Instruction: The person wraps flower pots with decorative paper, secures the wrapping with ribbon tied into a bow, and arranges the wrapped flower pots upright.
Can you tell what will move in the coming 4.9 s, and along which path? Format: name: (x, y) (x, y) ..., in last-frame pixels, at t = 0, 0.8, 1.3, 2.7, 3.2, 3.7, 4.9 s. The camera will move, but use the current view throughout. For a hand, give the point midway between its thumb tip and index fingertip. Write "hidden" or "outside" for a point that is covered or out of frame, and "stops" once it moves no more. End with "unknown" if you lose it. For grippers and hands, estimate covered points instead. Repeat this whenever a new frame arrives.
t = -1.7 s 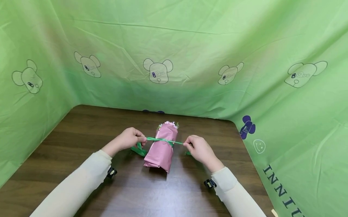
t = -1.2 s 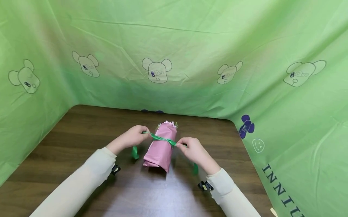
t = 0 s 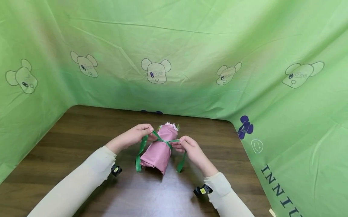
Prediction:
green satin ribbon: (164, 141) (161, 141) (161, 140) (159, 138) stops
left hand: (155, 133) (154, 130) (159, 134) (164, 136) (161, 139) (160, 135) (161, 136)
right hand: (182, 143) (178, 137) (175, 133) (166, 134) (168, 132) (163, 137) (166, 133)

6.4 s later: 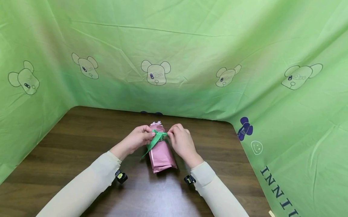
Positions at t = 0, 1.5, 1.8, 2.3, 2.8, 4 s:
green satin ribbon: (159, 136) (160, 141) (160, 142) (161, 141) (161, 140) (163, 150)
left hand: (157, 135) (148, 143) (148, 143) (151, 144) (158, 150) (160, 142)
right hand: (172, 134) (182, 140) (182, 142) (176, 141) (166, 147) (170, 141)

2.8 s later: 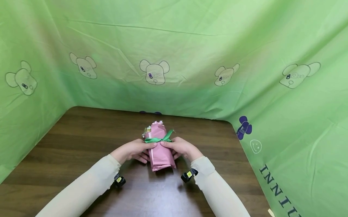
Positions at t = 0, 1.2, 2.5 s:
green satin ribbon: (160, 140) (162, 150) hidden
left hand: (157, 150) (159, 142) unknown
right hand: (165, 147) (170, 140) unknown

